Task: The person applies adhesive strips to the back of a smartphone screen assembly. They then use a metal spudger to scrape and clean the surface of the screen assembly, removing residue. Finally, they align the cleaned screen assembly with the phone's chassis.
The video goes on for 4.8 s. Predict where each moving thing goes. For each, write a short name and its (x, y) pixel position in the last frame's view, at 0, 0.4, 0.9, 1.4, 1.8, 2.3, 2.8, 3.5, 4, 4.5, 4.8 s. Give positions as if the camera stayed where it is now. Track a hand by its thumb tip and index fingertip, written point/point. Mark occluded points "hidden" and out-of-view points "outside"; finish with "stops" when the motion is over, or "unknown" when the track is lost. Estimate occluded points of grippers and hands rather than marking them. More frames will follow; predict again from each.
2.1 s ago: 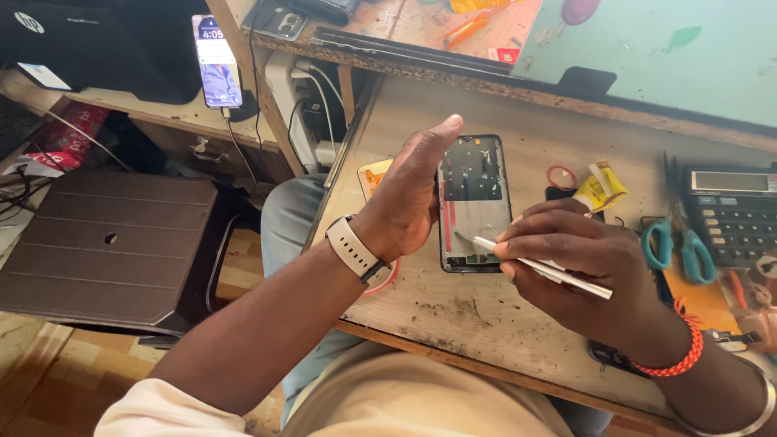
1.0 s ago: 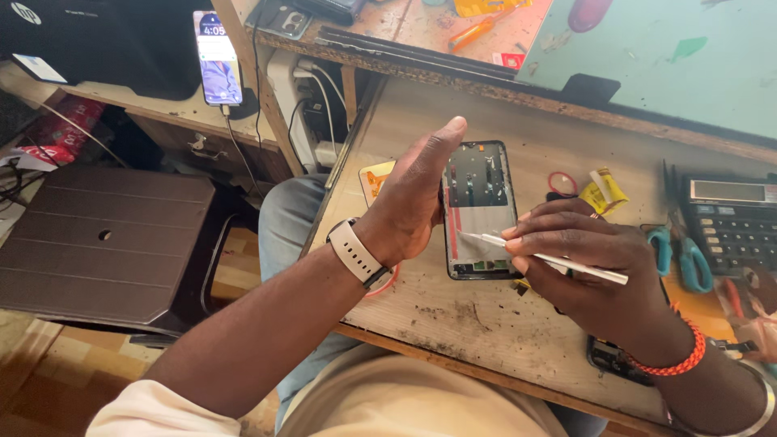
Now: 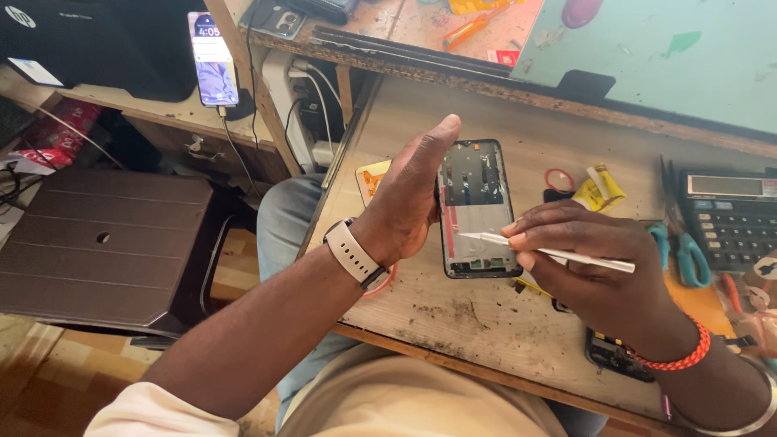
black phone chassis frame: (476, 209) (479, 211) (478, 213) (478, 212) (480, 211) (488, 214) (502, 234) (496, 240) (498, 233) stops
silver metal craft knife: (548, 251) (542, 248) (538, 252) (539, 259) (540, 258) (569, 228) (585, 189) (576, 198) (566, 211) (584, 196) (580, 200)
left hand: (449, 119)/(459, 147) (452, 122)/(463, 146) (447, 124)/(467, 138) (436, 117)/(468, 134) (441, 117)/(470, 133) (476, 186)/(480, 121) (479, 239)/(510, 145) (477, 239)/(513, 155) (487, 218)/(508, 147) (488, 210)/(513, 139) (491, 209)/(515, 142)
right hand: (522, 260)/(518, 244) (520, 256)/(516, 241) (520, 265)/(509, 245) (522, 271)/(509, 247) (524, 269)/(511, 245) (545, 232)/(551, 211) (568, 192)/(578, 185) (574, 200)/(576, 192) (551, 221)/(560, 208) (568, 203)/(575, 187) (564, 209)/(571, 197)

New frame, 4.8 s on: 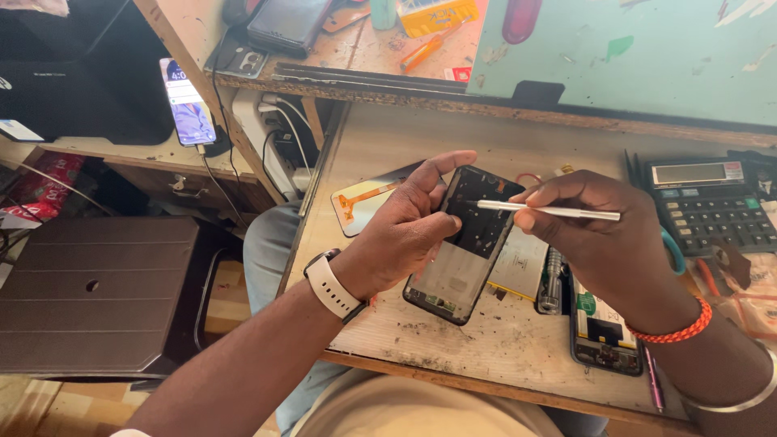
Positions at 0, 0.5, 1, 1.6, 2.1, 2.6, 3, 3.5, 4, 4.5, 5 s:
silver metal craft knife: (540, 209) (541, 206) (533, 214) (542, 209) (537, 214) (533, 224) (527, 231) stops
right hand: (526, 219)/(531, 207) (527, 215)/(533, 203) (522, 225)/(527, 214) (527, 218)/(531, 206) (521, 224)/(526, 210) (519, 234)/(521, 220) (514, 239)/(515, 225) (515, 239)/(521, 227) (516, 238)/(519, 226) (512, 231)/(520, 216) (513, 235)/(521, 218)

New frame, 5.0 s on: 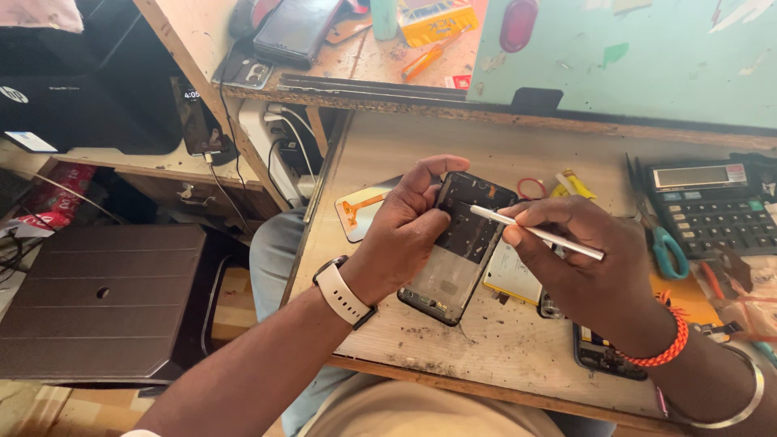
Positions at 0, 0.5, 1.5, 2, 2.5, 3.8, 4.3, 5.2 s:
black phone chassis frame: (458, 248) (459, 245) (457, 250) (457, 252) (473, 252) (471, 246) (457, 225) (462, 237)
silver metal craft knife: (528, 229) (532, 227) (532, 219) (528, 228) (545, 214) (491, 226) (586, 248) (515, 217)
left hand: (447, 224)/(467, 164) (446, 223)/(467, 162) (450, 230)/(475, 171) (455, 207)/(472, 170) (466, 237)/(482, 170) (434, 183)/(464, 165) (398, 158)/(434, 151) (406, 163)/(448, 158)
right hand: (514, 237)/(522, 221) (516, 234)/(525, 216) (517, 228)/(523, 216) (517, 239)/(520, 227) (498, 235)/(519, 205) (479, 242)/(479, 226) (565, 238)/(531, 232) (513, 223)/(515, 214)

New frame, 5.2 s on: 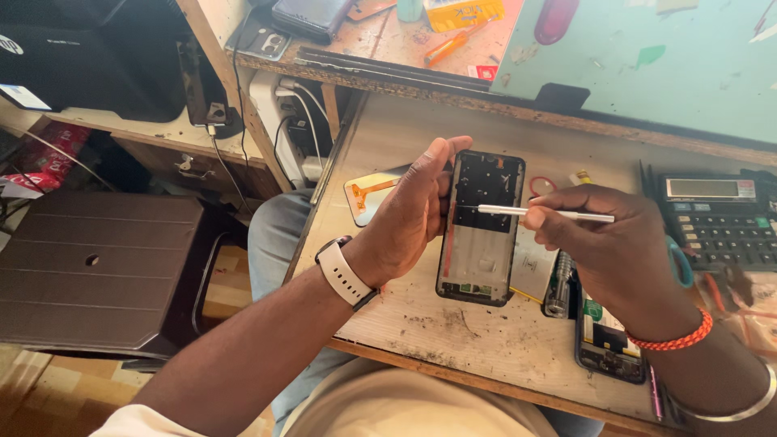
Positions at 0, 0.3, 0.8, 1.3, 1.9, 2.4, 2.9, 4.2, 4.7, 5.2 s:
black phone chassis frame: (481, 228) (481, 228) (484, 230) (486, 236) (489, 231) (492, 231) (496, 229) (495, 229) (497, 230) (506, 247)
silver metal craft knife: (535, 212) (538, 208) (539, 213) (539, 223) (540, 227) (545, 229) (543, 233) (541, 237) (543, 236) (555, 226)
left hand: (435, 145)/(472, 146) (436, 146)/(473, 145) (447, 156)/(477, 149) (464, 215)/(486, 150) (461, 222)/(489, 142) (461, 227)/(500, 140) (465, 227)/(509, 144) (463, 224)/(504, 140) (462, 227)/(507, 148) (472, 239)/(526, 158)
right hand: (533, 219)/(535, 210) (541, 208)/(535, 199) (538, 211)/(532, 218) (533, 228)/(538, 219) (532, 238)/(543, 224) (541, 238)/(552, 228) (538, 245)/(549, 233) (535, 243)/(551, 236) (536, 242)/(552, 233) (558, 231)/(561, 230)

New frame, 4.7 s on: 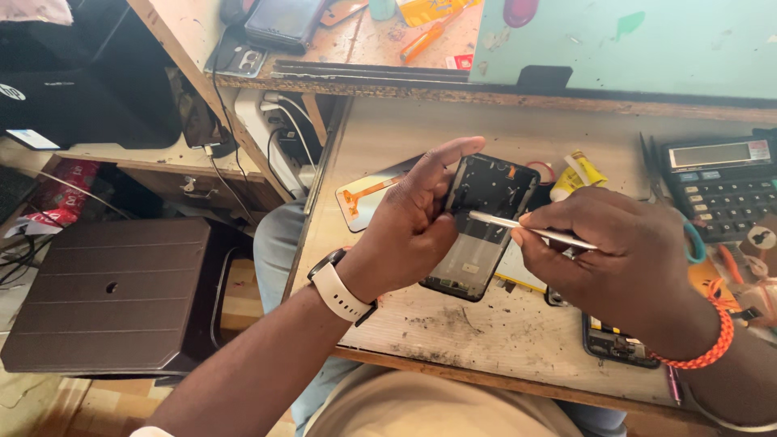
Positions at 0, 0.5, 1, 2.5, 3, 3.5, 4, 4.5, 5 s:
black phone chassis frame: (480, 227) (490, 244) (495, 250) (481, 241) (491, 259) (478, 234) (459, 199) (438, 185) (435, 180)
silver metal craft knife: (526, 228) (542, 216) (544, 217) (482, 201) (460, 196) (449, 173) (481, 207) (644, 143) (628, 175)
left hand: (445, 227)/(479, 143) (457, 238)/(499, 151) (456, 247)/(499, 155) (433, 165)/(477, 162) (438, 169)/(485, 173) (413, 138)/(469, 148) (368, 123)/(423, 124) (354, 131)/(395, 121) (361, 126)/(396, 113)
right hand: (519, 236)/(535, 225) (544, 220)/(549, 218) (546, 219)/(556, 215) (467, 227)/(473, 207) (472, 246)/(468, 216) (471, 236)/(456, 196) (502, 267)/(497, 241) (652, 174)/(641, 166) (649, 202)/(644, 195)

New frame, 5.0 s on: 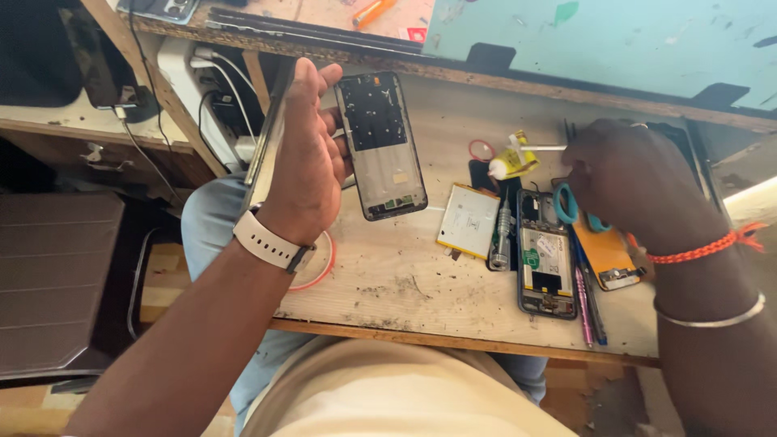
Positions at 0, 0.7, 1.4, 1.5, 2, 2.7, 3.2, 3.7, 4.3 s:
black phone chassis frame: (380, 146) (302, 91) (285, 103) (285, 102) (308, 128) (375, 176) (359, 169) (347, 134) (373, 155)
silver metal craft knife: (561, 148) hidden hidden hidden hidden hidden hidden hidden (526, 163)
phone screen with orange flex cable: (347, 178) (347, 178) (367, 183) (369, 178) (438, 177) (466, 123) (458, 170) (432, 134) (408, 146)
left hand: (298, 77)/(339, 73) (145, 45)/(224, 22) (139, 57)/(215, 38) (141, 54)/(217, 37) (198, 61)/(249, 36) (384, 146)/(391, 147) (364, 130)/(375, 93) (263, 88)/(281, 68) (318, 113)/(329, 81)
right hand: (578, 173)/(574, 167) (470, 182)/(472, 146) (325, 143)/(318, 150) (321, 123)/(317, 144) (446, 158)/(452, 158) (610, 112)/(486, 108) (521, 163)/(445, 169) (449, 202)/(481, 121) (410, 209)/(461, 121)

